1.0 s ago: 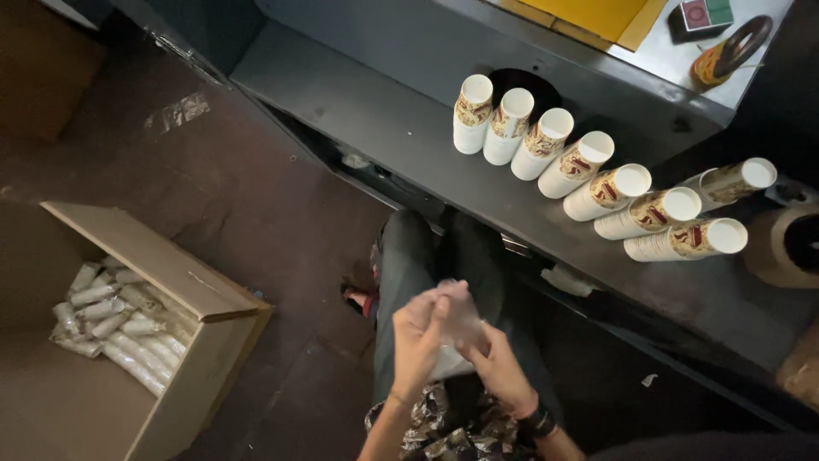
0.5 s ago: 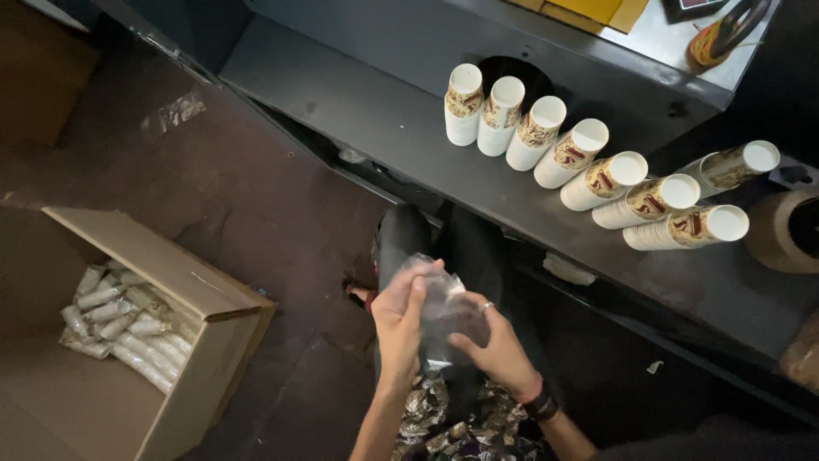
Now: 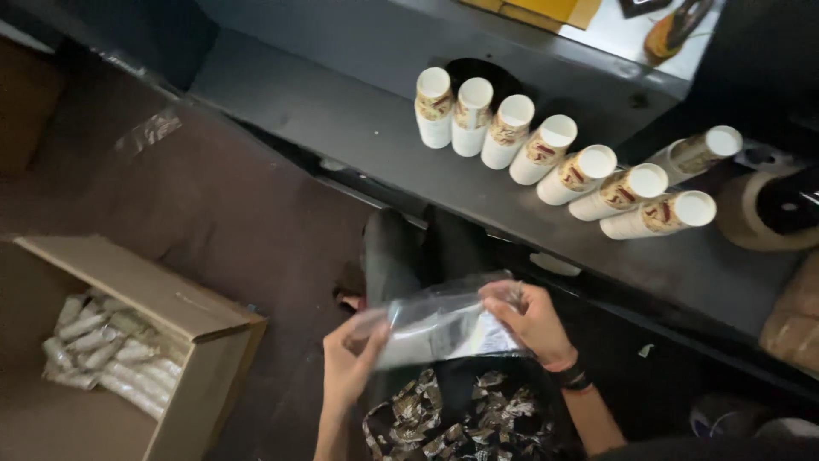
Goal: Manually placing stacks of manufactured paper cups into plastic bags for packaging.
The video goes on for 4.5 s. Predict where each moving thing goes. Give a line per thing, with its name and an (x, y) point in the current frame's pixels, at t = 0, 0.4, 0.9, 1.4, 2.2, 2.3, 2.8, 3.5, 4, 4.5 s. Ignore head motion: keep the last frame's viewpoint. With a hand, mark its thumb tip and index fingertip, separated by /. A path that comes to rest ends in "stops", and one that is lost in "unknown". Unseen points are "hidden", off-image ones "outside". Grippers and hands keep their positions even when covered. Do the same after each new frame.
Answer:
bunch of clear plastic bags: (442, 325) (445, 367) (461, 337) (476, 313) (479, 343) (468, 358) (503, 400) (574, 301) (455, 336) (415, 362)
stack of printed paper cups: (658, 216) (658, 216) (658, 216) (658, 216) (658, 216) (658, 216) (658, 216) (648, 246) (460, 404) (445, 408)
left hand: (385, 327)/(382, 313) (453, 365)/(445, 312) (471, 329)/(475, 340) (483, 342)/(474, 323) (472, 335)/(477, 337) (473, 328)/(475, 329) (509, 392)/(517, 386) (593, 259)/(593, 259) (482, 331)/(477, 324) (435, 361)/(438, 337)
right hand: (485, 306)/(479, 298) (469, 312)/(463, 309) (477, 312)/(472, 305) (552, 277)/(540, 276) (518, 300)/(510, 321) (525, 304)/(517, 328) (525, 413)/(525, 414) (644, 240)/(640, 224) (458, 361)/(443, 348) (446, 345)/(435, 337)

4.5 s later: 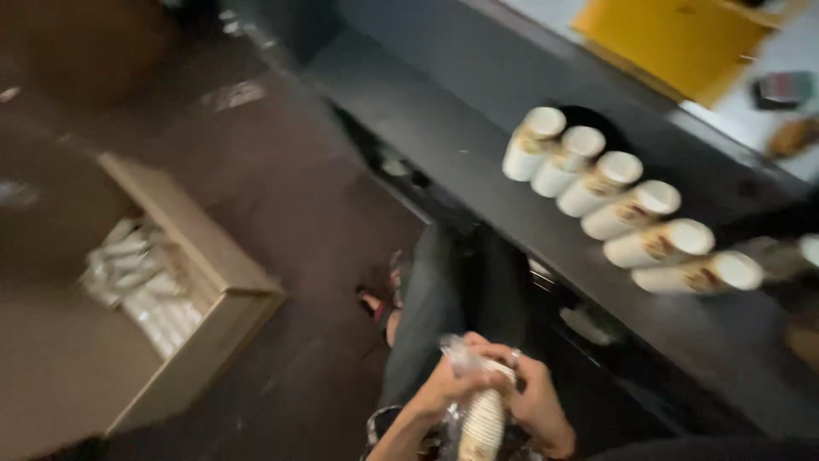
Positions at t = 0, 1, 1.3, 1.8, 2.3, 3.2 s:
bunch of clear plastic bags: (463, 371) (451, 373) (479, 343) (476, 354) (469, 330) (608, 343)
left hand: (487, 377)/(494, 356) (482, 381)/(481, 329) (492, 345)/(499, 361) (500, 349)/(511, 352) (475, 350)/(488, 354) (639, 361)/(636, 358)
right hand: (499, 366)/(486, 356) (500, 349)/(500, 348) (515, 347)/(512, 350) (533, 339)/(511, 342) (537, 340)/(523, 358) (681, 348)/(670, 343)

